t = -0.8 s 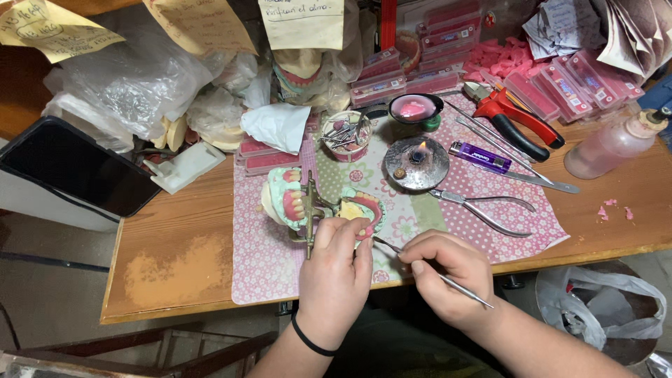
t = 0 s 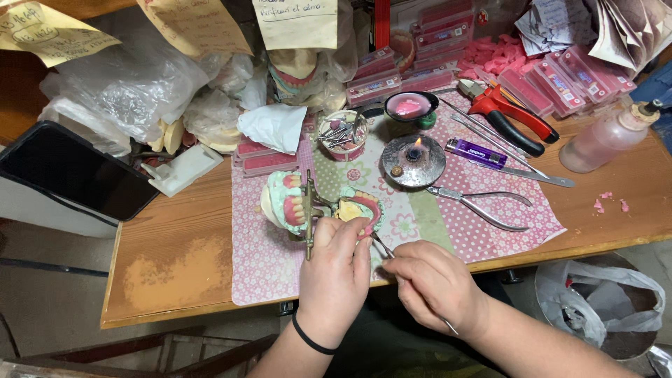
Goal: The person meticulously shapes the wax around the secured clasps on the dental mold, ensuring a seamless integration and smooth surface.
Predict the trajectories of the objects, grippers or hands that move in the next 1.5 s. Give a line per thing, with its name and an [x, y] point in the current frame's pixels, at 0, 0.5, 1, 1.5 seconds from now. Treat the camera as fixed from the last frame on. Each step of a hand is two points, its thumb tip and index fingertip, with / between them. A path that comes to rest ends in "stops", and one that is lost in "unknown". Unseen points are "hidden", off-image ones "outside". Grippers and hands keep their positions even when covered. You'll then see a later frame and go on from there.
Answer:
metal wax carving tool: [416, 283] [412, 286] [405, 288] [400, 289]
right hand: [402, 276]/[388, 266] [401, 279]/[386, 267] [391, 282]/[381, 265] [385, 279]/[376, 262]

